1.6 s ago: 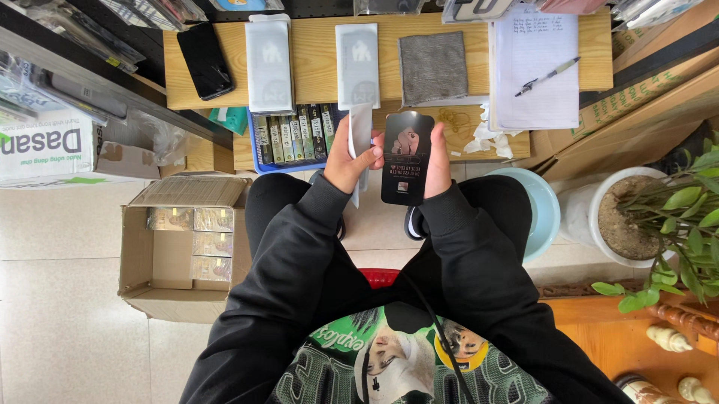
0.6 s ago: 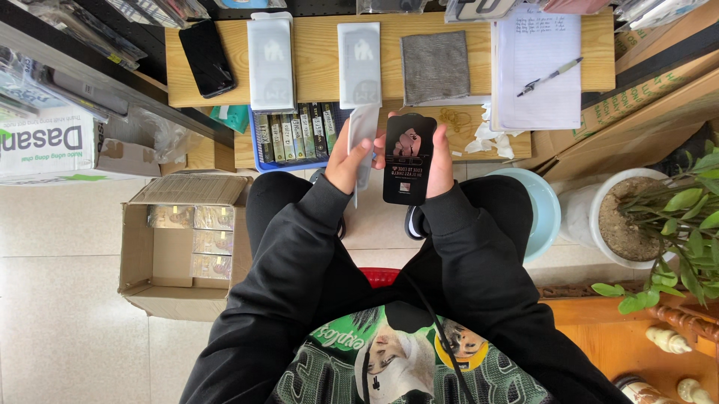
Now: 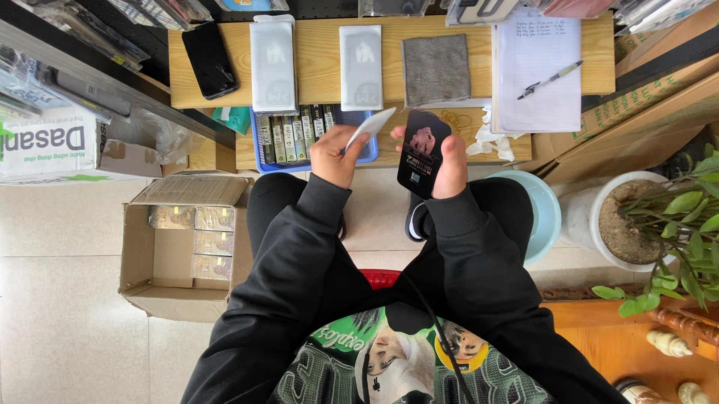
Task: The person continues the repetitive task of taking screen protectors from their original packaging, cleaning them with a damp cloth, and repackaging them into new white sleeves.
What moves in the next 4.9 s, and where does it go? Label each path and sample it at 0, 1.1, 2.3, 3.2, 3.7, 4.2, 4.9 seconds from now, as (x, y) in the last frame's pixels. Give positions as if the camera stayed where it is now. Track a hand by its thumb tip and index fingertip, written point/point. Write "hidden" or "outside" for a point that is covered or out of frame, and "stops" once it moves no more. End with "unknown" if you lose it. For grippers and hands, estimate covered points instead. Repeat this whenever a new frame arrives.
black screen protector: (422, 153) (419, 152) (447, 126) (428, 131) (399, 122) hidden hidden
white sleeve: (368, 130) (373, 148) (372, 140) (399, 150) (384, 160) stops
left hand: (364, 134)/(365, 135) (371, 147)/(379, 144) (359, 145)/(369, 137) (395, 158)/(396, 149) (375, 139)/(385, 152) (393, 142)/(388, 148) (391, 146)/(384, 149)
right hand: (451, 140)/(414, 118) (432, 135)/(416, 109) (497, 107)/(489, 94) (444, 113)/(464, 98) (393, 138)/(402, 109) (396, 140)/(397, 126) (394, 142)/(397, 136)

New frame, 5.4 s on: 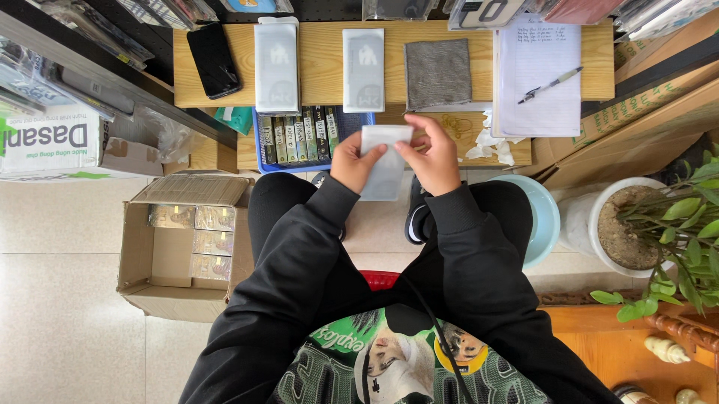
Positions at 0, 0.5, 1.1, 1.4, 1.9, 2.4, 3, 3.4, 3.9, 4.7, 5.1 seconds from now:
white sleeve: (384, 163) (384, 136) (382, 134) (382, 133) (382, 129) (380, 129) (378, 130) (384, 132) (384, 133) (378, 127) (377, 127)
left hand: (387, 144)/(380, 140) (366, 135)/(350, 124) (383, 137)/(350, 128) (381, 143)/(345, 138) (365, 127)/(349, 126) (354, 132)/(343, 133) (350, 130)/(329, 109) (378, 144)/(351, 125) (381, 141)/(351, 132) (359, 127)/(350, 122) (354, 125)/(343, 127)
right hand: (397, 144)/(406, 118) (401, 136)/(417, 134) (385, 141)/(416, 134) (385, 141)/(418, 137) (403, 128)/(416, 122) (410, 128)/(418, 127) (404, 133)/(410, 123) (397, 135)/(414, 129) (385, 141)/(416, 137) (405, 130)/(412, 128) (407, 130)/(410, 133)

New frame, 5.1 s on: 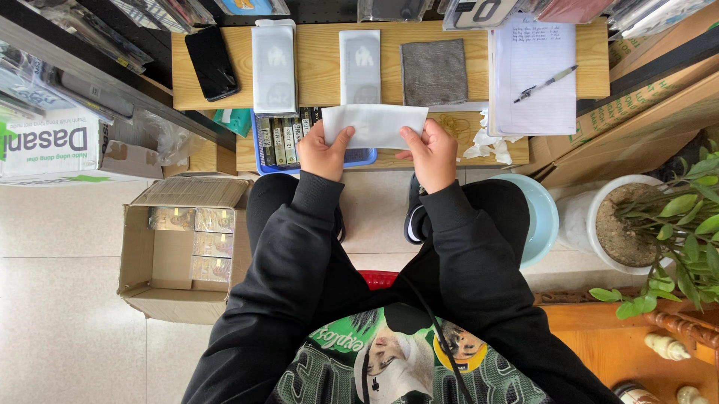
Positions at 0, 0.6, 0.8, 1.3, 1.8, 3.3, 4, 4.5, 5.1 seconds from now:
white sleeve: (374, 127) (366, 111) (356, 103) (274, 63) stops
white sleeve: (359, 70) (359, 70) (359, 70) (359, 70) (359, 70) (354, 80) (360, 153) (350, 167) (358, 159)
left hand: (351, 126)/(340, 128) (346, 123)/(357, 121) (359, 130)/(352, 119) (272, 93)/(264, 82) (265, 93)/(246, 78) (342, 112)/(334, 114) (330, 136)/(367, 127) (337, 134)/(388, 142) (368, 134)/(393, 142)
right hand: (404, 130)/(407, 133) (387, 138)/(385, 124) (366, 153)/(365, 143) (386, 159)/(384, 159) (380, 160)/(381, 160) (382, 150)/(385, 143) (371, 163)/(370, 167) (362, 195)/(367, 198) (360, 191)/(369, 183)

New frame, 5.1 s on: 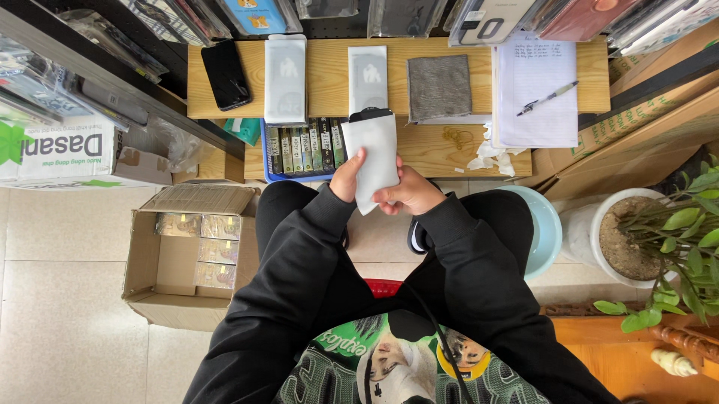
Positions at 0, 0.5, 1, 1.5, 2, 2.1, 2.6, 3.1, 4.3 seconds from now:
white sleeve: (373, 160) (383, 181) (401, 204) (404, 214) (399, 207) (395, 211) (384, 220) (359, 174) (344, 163)
black screen protector: (371, 113) (395, 130) (428, 155) (446, 153) (450, 156) (427, 165) (387, 174) (377, 171) (363, 161)
left hand: (376, 143)/(399, 151) (379, 163)/(404, 171) (405, 184)/(429, 202) (406, 203)/(433, 210) (397, 175)/(434, 194) (393, 166)/(433, 189) (366, 144)/(414, 166) (355, 143)/(385, 143) (345, 131)/(378, 132)
right hand: (366, 198)/(376, 191) (425, 136)/(416, 138) (438, 136)/(440, 141) (486, 119)/(449, 110) (510, 117)/(467, 106) (479, 117)/(435, 113) (431, 133)/(407, 118) (388, 165)/(380, 128) (368, 190)/(351, 157)

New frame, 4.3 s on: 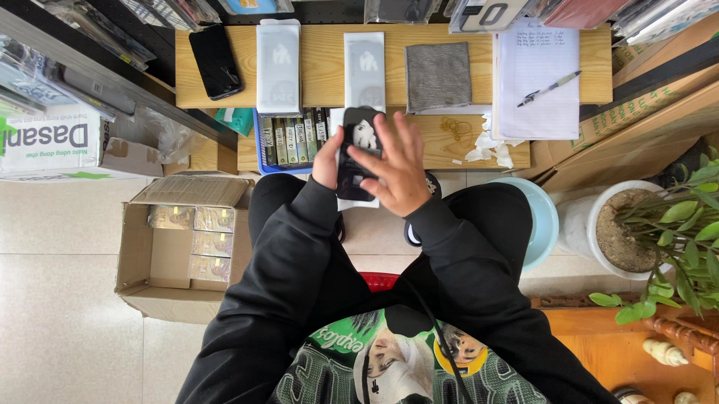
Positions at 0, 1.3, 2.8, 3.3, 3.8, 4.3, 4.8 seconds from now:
white sleeve: (339, 157) (355, 167) (340, 157) (319, 143) (335, 164) (339, 164) (341, 168)
black screen protector: (359, 154) (366, 165) (357, 150) (337, 136) (319, 126) (328, 128) (333, 131)
left hand: (340, 123)/(375, 125) (353, 132)/(368, 138) (338, 127)/(359, 121) (310, 116)/(360, 112) (284, 112)/(302, 88) (295, 114)/(302, 94) (300, 115)/(310, 95)
right hand: (365, 185)/(347, 151) (367, 183)/(350, 149) (380, 179)/(375, 129) (370, 189)/(357, 149) (372, 188)/(356, 151) (365, 193)/(354, 153) (370, 195)/(354, 158)

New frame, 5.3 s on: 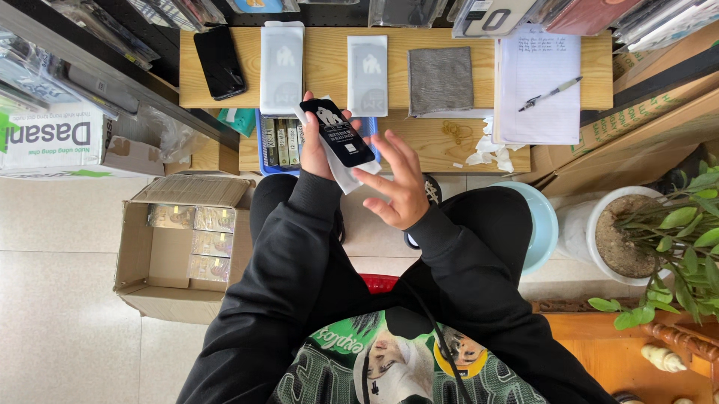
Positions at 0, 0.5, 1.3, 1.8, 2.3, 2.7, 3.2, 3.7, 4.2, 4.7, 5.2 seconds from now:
white sleeve: (343, 171) (350, 175) (378, 152) (361, 140) (371, 147) (371, 146) (371, 146) (370, 144) (373, 137) (375, 148) (374, 153)
black screen protector: (337, 134) (353, 143) (388, 161) (421, 160) (422, 163) (420, 160) (419, 158) (418, 161) (433, 153) (426, 157) (422, 155)
left hand: (308, 113)/(311, 96) (344, 122)/(336, 95) (401, 178)/(381, 116) (381, 149)/(358, 109) (395, 158)/(377, 114) (394, 154)/(377, 114) (393, 152)/(378, 115) (388, 150)/(373, 113) (374, 138)/(376, 142) (375, 148)/(382, 143) (377, 152)/(385, 149)
right hand: (367, 205)/(351, 172) (371, 197)/(352, 170) (406, 151)/(394, 122) (460, 129)/(414, 114) (466, 138)/(397, 142) (460, 125)/(392, 136) (457, 122)/(400, 126) (458, 128)/(391, 137) (472, 128)/(425, 112) (448, 140)/(424, 114) (434, 139)/(421, 114)

